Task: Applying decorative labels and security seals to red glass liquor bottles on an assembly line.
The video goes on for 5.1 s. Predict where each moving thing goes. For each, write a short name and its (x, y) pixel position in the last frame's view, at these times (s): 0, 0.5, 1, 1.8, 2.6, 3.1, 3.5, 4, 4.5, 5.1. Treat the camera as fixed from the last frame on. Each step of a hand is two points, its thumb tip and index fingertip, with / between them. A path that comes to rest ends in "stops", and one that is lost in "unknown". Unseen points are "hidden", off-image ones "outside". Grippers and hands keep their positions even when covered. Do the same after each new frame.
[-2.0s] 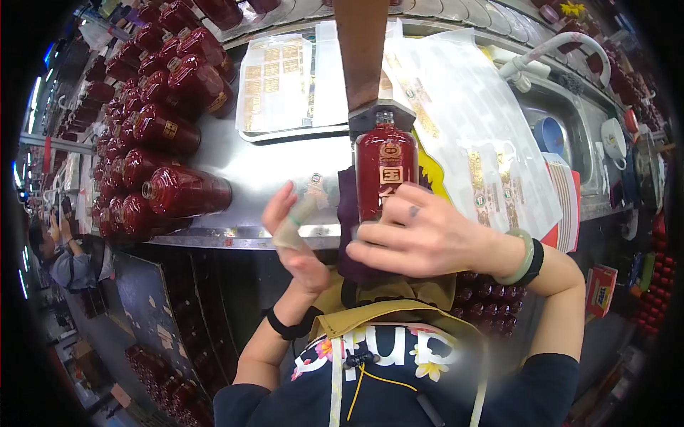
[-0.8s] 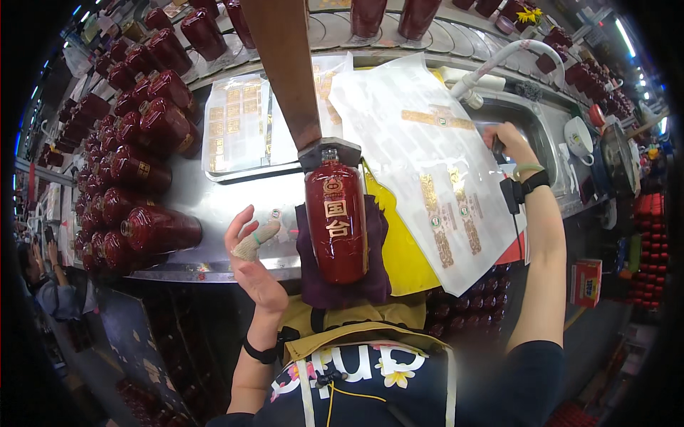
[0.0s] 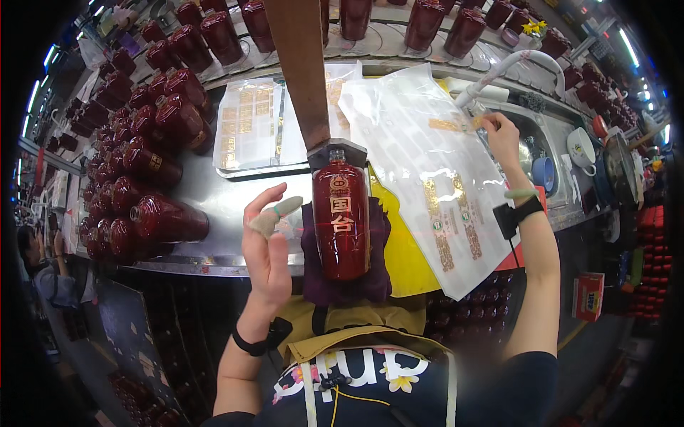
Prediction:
gold label strip with green emblem: (462, 125) (418, 131) (373, 207) (358, 240) (358, 242) (357, 242) (356, 242) (356, 241) (350, 242) (359, 241)
dark green scraper card: hidden hidden (437, 204) (401, 236) (399, 236) (400, 236) (400, 236) (403, 235) (402, 228) (401, 218)
left hand: (286, 232)/(288, 196) (411, 159)/(404, 122) (334, 204)/(321, 170) (319, 240)/(311, 216) (320, 242)/(313, 217) (340, 246)/(309, 203) (346, 247)/(313, 204) (348, 246)/(316, 206) (351, 248)/(317, 207) (344, 240)/(315, 202)
right hand: (483, 121)/(487, 121) (428, 160)/(437, 132) (403, 213)/(406, 209) (375, 241)/(382, 237) (374, 238)/(381, 236) (374, 237)/(380, 235) (373, 237)/(381, 235) (376, 234)/(385, 225) (368, 239)/(343, 222) (375, 220)/(376, 192)

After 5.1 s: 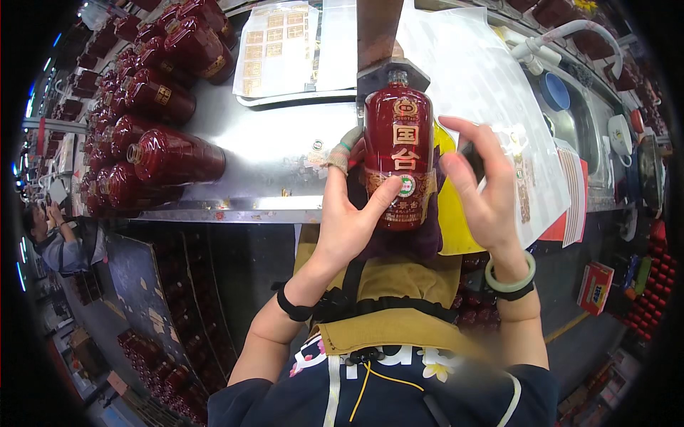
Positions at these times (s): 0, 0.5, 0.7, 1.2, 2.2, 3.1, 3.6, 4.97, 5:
red glass liquor bottle: (399, 153) (398, 153) (399, 153) (398, 152) (399, 153) (399, 151) (402, 152) (418, 156) (418, 156)
dark green scraper card: (471, 162) (455, 172) (452, 174) (452, 174) hidden (448, 182) (375, 277) hidden hidden
left hand: (397, 182)/(360, 134) (397, 182)/(359, 134) (394, 181)/(360, 136) (377, 170)/(360, 136) (400, 190)/(359, 135) (388, 203)/(357, 135) (359, 178)/(357, 140) (373, 180)/(366, 154) (371, 181)/(362, 152)
right hand: (440, 160)/(443, 128) (412, 180)/(431, 138) (412, 185)/(429, 139) (417, 184)/(428, 137) (445, 157)/(423, 135) (416, 198)/(428, 151) (409, 272)/(395, 264) (418, 182)/(444, 138) (418, 186)/(446, 137)

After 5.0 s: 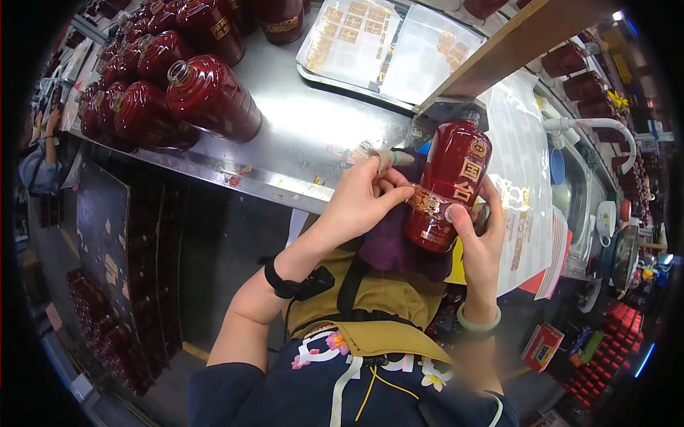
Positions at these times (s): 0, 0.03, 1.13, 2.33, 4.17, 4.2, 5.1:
red glass liquor bottle: (450, 184) (450, 184) (444, 175) (436, 172) (457, 182) (457, 182) (439, 171)
dark green scraper card: hidden hidden (485, 231) (463, 225) (495, 240) (495, 232) (468, 222)
left hand: (406, 193)/(403, 166) (404, 192)/(401, 163) (421, 235)/(428, 180) (407, 232)/(414, 181) (406, 185)/(406, 120) (417, 214)/(418, 146) (427, 251)/(454, 207)
right hand: (450, 207)/(476, 175) (449, 211)/(478, 176) (444, 226)/(476, 180) (450, 236)/(451, 223) (484, 222)/(499, 195) (481, 216)/(495, 190) (493, 205)/(471, 180)

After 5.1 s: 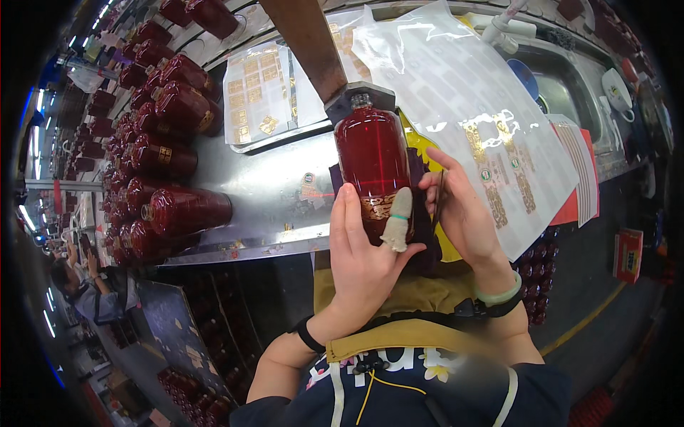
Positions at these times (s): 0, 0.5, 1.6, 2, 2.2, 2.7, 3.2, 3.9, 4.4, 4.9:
gold label strip with green emblem: (379, 206) (390, 204) (384, 200) (390, 199) (390, 199) (388, 198) (388, 199) (386, 201) (390, 202) (395, 201)
dark green scraper card: (438, 197) (422, 195) (424, 191) (428, 201) (422, 236) (413, 216) (449, 186) (391, 259) (446, 188) (445, 185)
left hand: (415, 245)/(402, 195) (398, 238)/(372, 195) (397, 233)/(347, 174) (367, 215)/(344, 169) (370, 214)/(359, 183) (395, 251)/(347, 173) (396, 236)/(414, 225) (378, 233)/(348, 184) (409, 246)/(368, 181) (393, 235)/(386, 190)
right hand: (451, 167)/(423, 153) (426, 186)/(426, 169) (435, 176)/(430, 163) (444, 201)/(442, 191) (438, 240)/(432, 243) (423, 251)/(409, 239) (454, 176)/(469, 147) (426, 261)/(408, 257) (445, 193)/(450, 190) (444, 190)/(452, 179)

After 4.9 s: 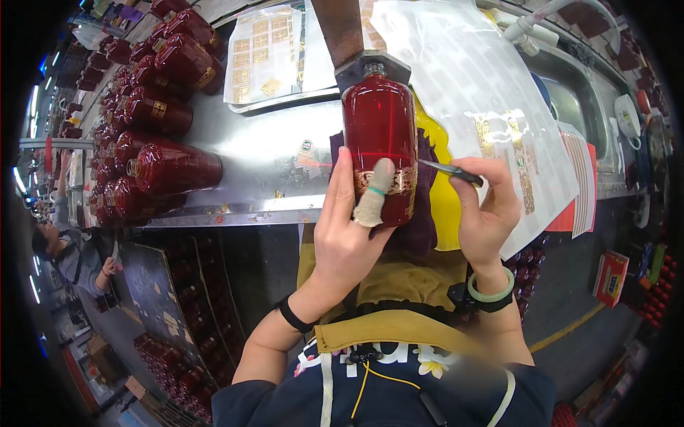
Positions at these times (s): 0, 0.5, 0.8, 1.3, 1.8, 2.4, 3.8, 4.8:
gold label strip with green emblem: (397, 180) (380, 178) (371, 179) (390, 180) (394, 181) (390, 181) (397, 180) (386, 181)
dark green scraper card: (452, 171) (423, 172) (445, 193) (379, 234) (463, 166) (425, 193) (471, 172) (455, 165)
left hand: (389, 215)/(390, 167) (370, 210)/(350, 163) (364, 207)/(383, 166) (368, 211)/(355, 163) (390, 198)/(348, 142) (371, 176)/(344, 128) (395, 216)/(364, 165) (391, 203)/(410, 165)
right hand: (450, 176)/(461, 165) (427, 204)/(418, 197) (438, 204)/(443, 197) (414, 242)/(396, 235) (460, 169)/(469, 155) (434, 177)/(436, 164) (474, 174)/(486, 164) (468, 170)/(474, 160)

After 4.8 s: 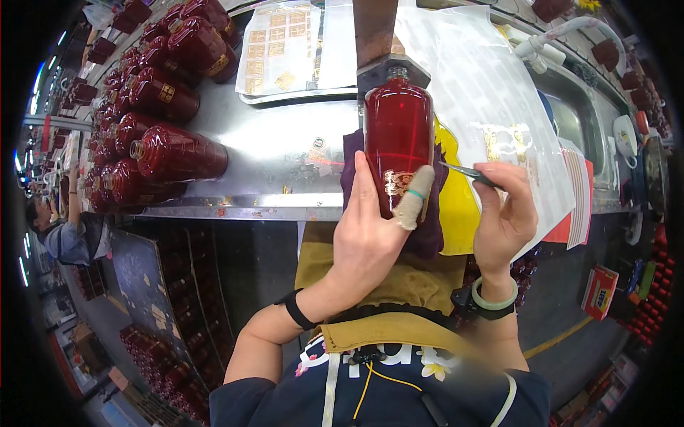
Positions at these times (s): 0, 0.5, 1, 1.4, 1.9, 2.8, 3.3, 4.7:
gold label strip with green emblem: (399, 183) (412, 178) (401, 179) (394, 180) (384, 176) (400, 177) (391, 180) (385, 180)
dark green scraper card: (468, 172) (391, 202) (381, 183) (412, 127) (379, 203) (404, 87) hidden (503, 158)
left hand: (401, 205)/(424, 169) (400, 211)/(360, 154) (402, 217)/(361, 164) (391, 220)/(346, 158) (383, 214)/(353, 158) (389, 211)/(354, 144) (385, 210)/(356, 143) (389, 212)/(424, 174)
right hand: (480, 177)/(487, 168) (416, 235)/(400, 214) (401, 189)/(397, 169) (426, 137)/(428, 122) (406, 218)/(395, 215) (427, 104)/(422, 91) (407, 250)/(388, 246) (495, 162)/(512, 148)

